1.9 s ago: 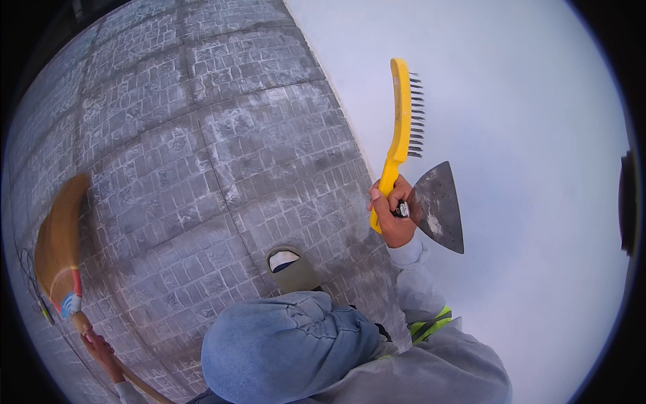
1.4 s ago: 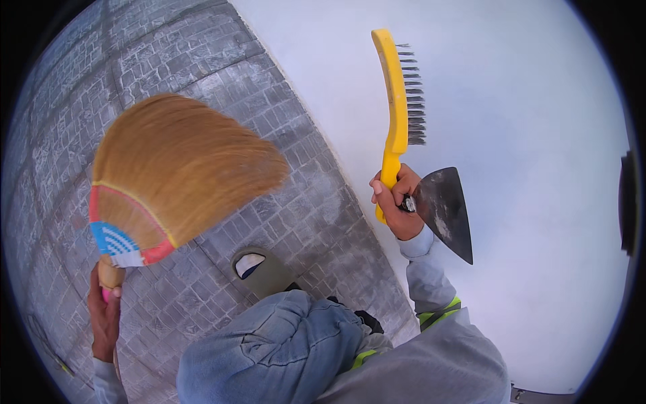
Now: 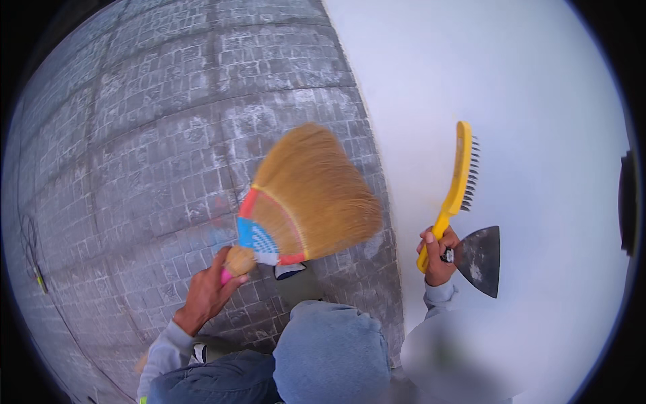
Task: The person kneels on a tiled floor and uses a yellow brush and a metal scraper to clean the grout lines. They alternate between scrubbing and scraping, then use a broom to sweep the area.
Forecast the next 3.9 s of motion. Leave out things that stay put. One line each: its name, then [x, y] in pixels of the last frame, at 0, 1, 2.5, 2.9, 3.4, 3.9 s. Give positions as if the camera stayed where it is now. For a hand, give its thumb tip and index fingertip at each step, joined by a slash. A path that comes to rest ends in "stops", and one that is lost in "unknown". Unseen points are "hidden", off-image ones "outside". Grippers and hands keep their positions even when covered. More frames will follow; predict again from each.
straw broom with wooden handle: [293, 210] [99, 331] [117, 354] stops
yellow wire brush: [455, 194] [266, 217] [191, 269] [196, 259] [196, 269] [217, 248]
metal scraper with black handle: [472, 259] [328, 244] [219, 273] [220, 274] [210, 298] [131, 317]
left hand: [246, 281]/[231, 250] [153, 385]/[166, 387] [215, 297]/[207, 284] [235, 298]/[217, 277] [222, 307]/[216, 291] [120, 326]/[133, 315]
right hand: [429, 235]/[440, 249] [295, 259]/[318, 254] [222, 306]/[226, 298] [228, 311]/[216, 296] [228, 337]/[204, 297] [228, 295]/[231, 276]

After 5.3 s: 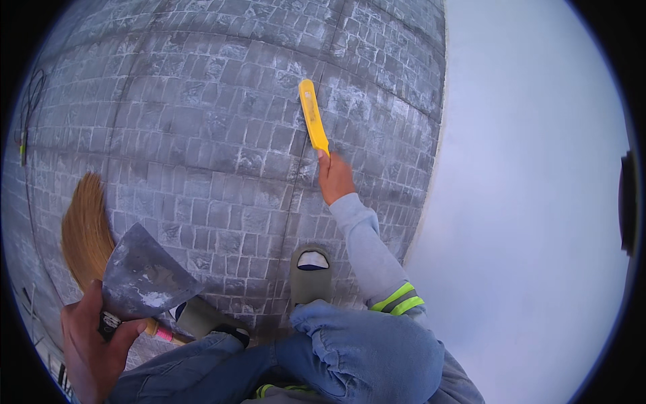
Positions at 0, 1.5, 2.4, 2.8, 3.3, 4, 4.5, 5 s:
yellow wire brush: [317, 129] [319, 205] [317, 207] [305, 184] [321, 217] [298, 162] [320, 207] [331, 244]
metal scraper with black handle: [139, 285] [144, 302] [192, 294] [153, 324] [155, 324] [169, 337] [155, 332] [154, 325]
left hand: [137, 334]/[94, 284] [145, 341]/[113, 308] [169, 350]/[140, 314] [157, 360]/[129, 338] [153, 357]/[128, 331] [165, 373]/[136, 341] [156, 367]/[131, 340] [157, 362]/[130, 338]
right hand: [323, 157]/[327, 167] [339, 223]/[345, 227] [332, 234]/[343, 237] [320, 216]/[329, 222] [330, 238]/[339, 244] [309, 194]/[320, 202] [325, 232]/[334, 237] [338, 261]/[344, 268]

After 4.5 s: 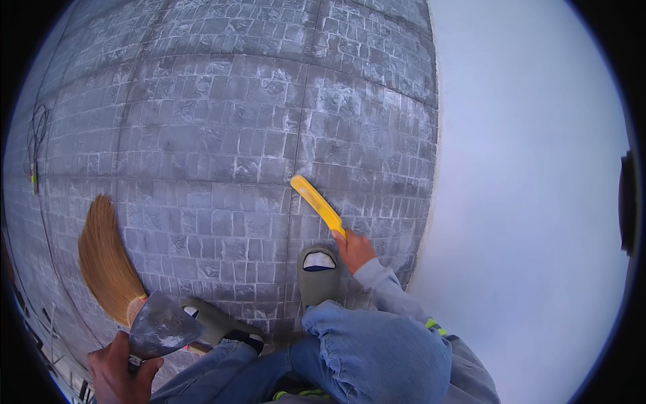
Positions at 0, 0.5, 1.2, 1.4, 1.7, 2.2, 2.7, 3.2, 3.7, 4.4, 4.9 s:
yellow wire brush: [323, 208] [339, 244] [326, 216] [288, 153] [328, 227] [322, 206] [289, 147] [278, 130] [310, 181] [291, 145] [327, 196]
metal scraper with black handle: [157, 331] [155, 324] [150, 322] [180, 315] [147, 320] [150, 321] [176, 314] [173, 326] [155, 323] [173, 319] [151, 322]
left hand: [157, 363]/[135, 338] [157, 358]/[134, 335] [151, 354]/[130, 341] [167, 353]/[140, 324] [150, 355]/[126, 332] [147, 356]/[126, 339] [164, 364]/[135, 337] [164, 364]/[139, 344] [154, 357]/[131, 327] [161, 354]/[138, 333] [151, 355]/[130, 338]
right hand: [330, 232]/[341, 237] [346, 260]/[355, 267] [334, 238]/[344, 245] [302, 183]/[317, 193] [334, 243]/[346, 249] [335, 230]/[348, 236] [303, 178]/[318, 188] [292, 163]/[309, 175] [319, 205]/[334, 213] [302, 170]/[319, 179] [335, 219]/[349, 228]

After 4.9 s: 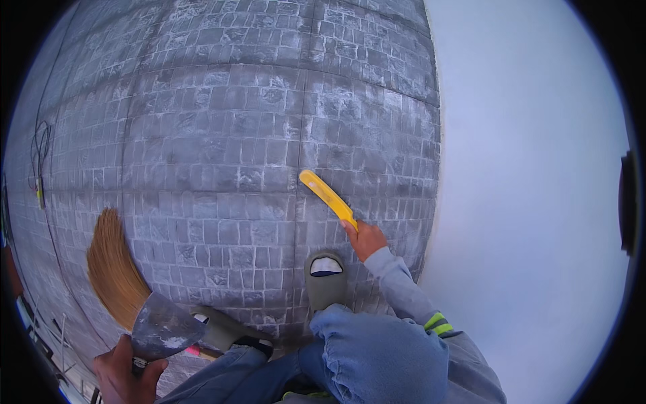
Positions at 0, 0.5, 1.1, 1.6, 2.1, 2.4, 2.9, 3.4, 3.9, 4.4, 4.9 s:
yellow wire brush: [332, 201] [332, 220] [336, 224] [311, 186] [289, 129] [346, 230] [309, 181] [288, 139] [287, 202] [315, 210] [228, 158]
metal scraper with black handle: [161, 332] [160, 331] [156, 333] [181, 335] [171, 336] [157, 339] [174, 336] [181, 331] [176, 341] [157, 333] [179, 336]
left hand: [162, 364]/[141, 347] [161, 365]/[138, 340] [161, 368]/[136, 344] [172, 373]/[145, 349] [174, 380]/[141, 367] [157, 370]/[133, 349] [167, 373]/[141, 354] [174, 379]/[140, 363] [169, 378]/[141, 362] [163, 376]/[133, 369] [174, 378]/[142, 368]
right hand: [341, 223]/[355, 232] [339, 236]/[351, 242] [340, 240]/[354, 246] [322, 210]/[336, 218] [303, 152]/[320, 163] [354, 246]/[369, 248] [326, 204]/[345, 211] [303, 167]/[323, 174] [303, 219]/[327, 222] [331, 246]/[338, 252] [250, 185]/[268, 187]

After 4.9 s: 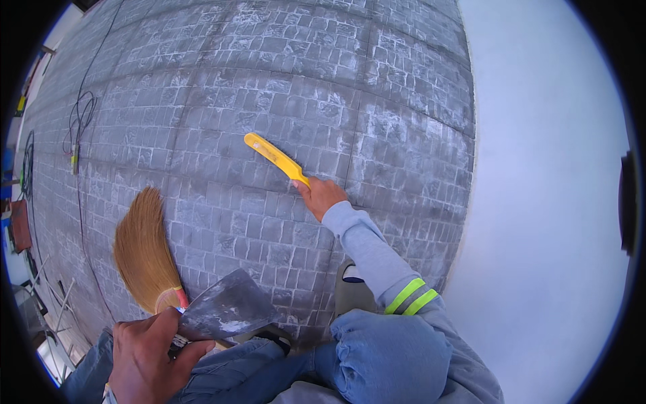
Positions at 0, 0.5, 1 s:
yellow wire brush: [281, 161] [308, 197] [314, 185]
metal scraper with black handle: [219, 313] [210, 306] [255, 201]
left hand: [203, 354]/[171, 340] [202, 346]/[169, 323] [259, 212]/[264, 215]
right hand: [299, 189]/[313, 194] [327, 227]/[341, 232] [309, 218]/[309, 231]

